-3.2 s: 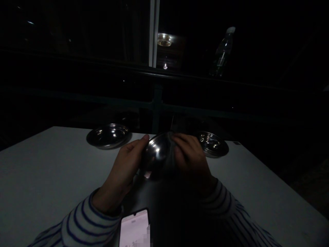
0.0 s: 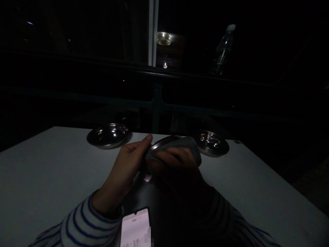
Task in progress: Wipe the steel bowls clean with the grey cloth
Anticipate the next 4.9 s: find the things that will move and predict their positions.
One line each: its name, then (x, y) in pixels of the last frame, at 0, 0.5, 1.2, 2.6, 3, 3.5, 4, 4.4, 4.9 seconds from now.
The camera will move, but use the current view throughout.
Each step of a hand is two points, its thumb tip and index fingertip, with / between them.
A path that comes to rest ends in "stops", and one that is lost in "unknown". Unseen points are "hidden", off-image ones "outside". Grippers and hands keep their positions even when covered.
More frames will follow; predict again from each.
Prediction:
grey cloth: (184, 145) (186, 145) (182, 143) (177, 146) (176, 154) (178, 148) (175, 152) (178, 153) (173, 151)
left hand: (154, 138)/(152, 155) (156, 139)/(154, 157) (155, 137)/(154, 154) (156, 139)/(157, 152) (157, 140)/(158, 152) (160, 145)/(163, 148) (156, 137)/(159, 146) (156, 138)/(158, 147) (153, 137)/(156, 144)
right hand: (159, 172)/(153, 161) (167, 161)/(162, 151) (164, 161)/(159, 151) (171, 154)/(164, 145) (179, 146)/(172, 139) (175, 153)/(168, 143) (178, 148)/(171, 140) (179, 148)/(173, 140) (175, 153)/(168, 142)

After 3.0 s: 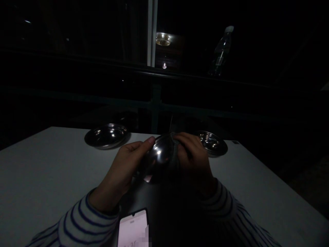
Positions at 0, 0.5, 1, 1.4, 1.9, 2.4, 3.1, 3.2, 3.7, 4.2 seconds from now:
grey cloth: (174, 154) (176, 149) (174, 153) (176, 154) (172, 151) (181, 141) (177, 147) (176, 153) stops
left hand: (155, 140)/(157, 152) (159, 146)/(161, 149) (154, 138)/(157, 147) (154, 139)/(156, 148) (152, 137)/(155, 145) (154, 139)/(154, 153) (154, 138)/(155, 151) (154, 139)/(156, 150) (154, 138)/(157, 149) (159, 143)/(159, 149)
right hand: (178, 147)/(170, 139) (174, 153)/(167, 144) (177, 149)/(170, 141) (178, 148)/(171, 140) (173, 153)/(167, 143) (163, 164)/(159, 151) (173, 156)/(164, 145) (180, 149)/(170, 139) stops

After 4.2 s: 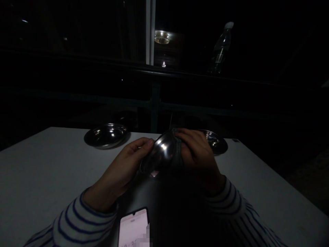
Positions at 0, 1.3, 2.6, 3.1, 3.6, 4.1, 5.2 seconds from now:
steel bowl: (163, 154) (160, 158) (161, 160) (161, 160) (159, 160) (160, 160) (158, 155)
grey cloth: (177, 150) (172, 153) (181, 141) (183, 140) (177, 143) (178, 143) (178, 151)
left hand: (157, 143)/(158, 149) (154, 138)/(156, 147) (155, 141)/(156, 153) (157, 143)/(157, 149) (154, 141)/(155, 149) (155, 141)/(155, 153) (153, 137)/(156, 144)
right hand: (179, 147)/(171, 137) (173, 151)/(166, 141) (161, 167)/(155, 154) (165, 160)/(158, 150) (167, 158)/(161, 147) (168, 158)/(162, 147) (182, 143)/(175, 136)

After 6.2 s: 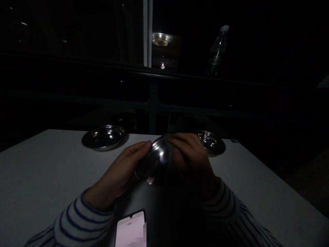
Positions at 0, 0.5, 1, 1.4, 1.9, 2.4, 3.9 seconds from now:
grey cloth: (172, 150) (171, 151) (182, 140) (175, 142) (177, 140) (183, 137) (187, 141)
left hand: (155, 146)/(158, 152) (147, 140)/(149, 148) (147, 141)/(149, 150) (148, 140)/(150, 149) (153, 144)/(157, 154) (155, 148)/(161, 147) (152, 143)/(152, 154)
right hand: (173, 151)/(166, 142) (173, 151)/(166, 143) (166, 159)/(160, 150) (170, 154)/(164, 146) (170, 154)/(163, 145) (167, 158)/(161, 148) (165, 160)/(158, 151)

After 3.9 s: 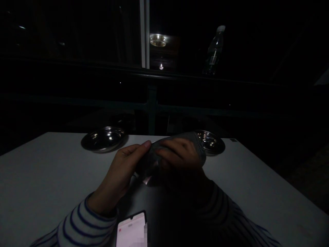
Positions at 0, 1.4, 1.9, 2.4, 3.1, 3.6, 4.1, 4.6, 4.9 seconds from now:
grey cloth: (185, 141) (179, 140) (180, 141) (170, 156) (181, 138) (182, 138) (183, 141) (183, 141) (175, 156)
left hand: (151, 144)/(151, 155) (147, 142)/(146, 154) (148, 143)/(147, 152) (148, 143)/(147, 152) (148, 142)/(147, 151) (151, 145)/(153, 150) (147, 143)/(147, 152) (147, 144)/(147, 152) (146, 142)/(147, 148)
right hand: (164, 160)/(156, 152) (159, 167)/(151, 157) (166, 159)/(157, 150) (172, 152)/(165, 144) (166, 159)/(157, 150) (170, 156)/(163, 146) (157, 171)/(151, 158) (157, 169)/(151, 157) (178, 146)/(170, 139)

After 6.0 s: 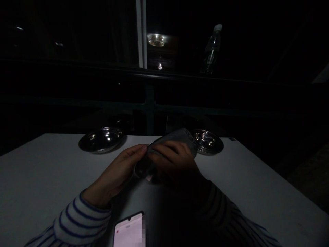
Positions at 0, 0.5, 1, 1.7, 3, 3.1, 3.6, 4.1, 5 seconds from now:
steel bowl: (156, 158) (155, 157) (154, 158) (153, 154) (158, 153) (155, 154) (153, 153) (151, 151) (152, 154)
grey cloth: (178, 139) (178, 140) (182, 142) (172, 158) (181, 140) (170, 153) (173, 153) (169, 154) (173, 143)
left hand: (151, 149)/(155, 150) (144, 143)/(145, 152) (142, 142)/(139, 155) (138, 140)/(138, 150) (145, 144)/(145, 152) (143, 142)/(145, 149) (139, 138)/(142, 142) (137, 137)/(140, 142) (138, 138)/(142, 144)
right hand: (159, 163)/(151, 152) (154, 168)/(147, 158) (157, 168)/(150, 157) (177, 143)/(170, 136) (156, 167)/(149, 159) (172, 148)/(165, 142) (177, 144)/(169, 136) (169, 151)/(162, 139) (167, 153)/(157, 140)

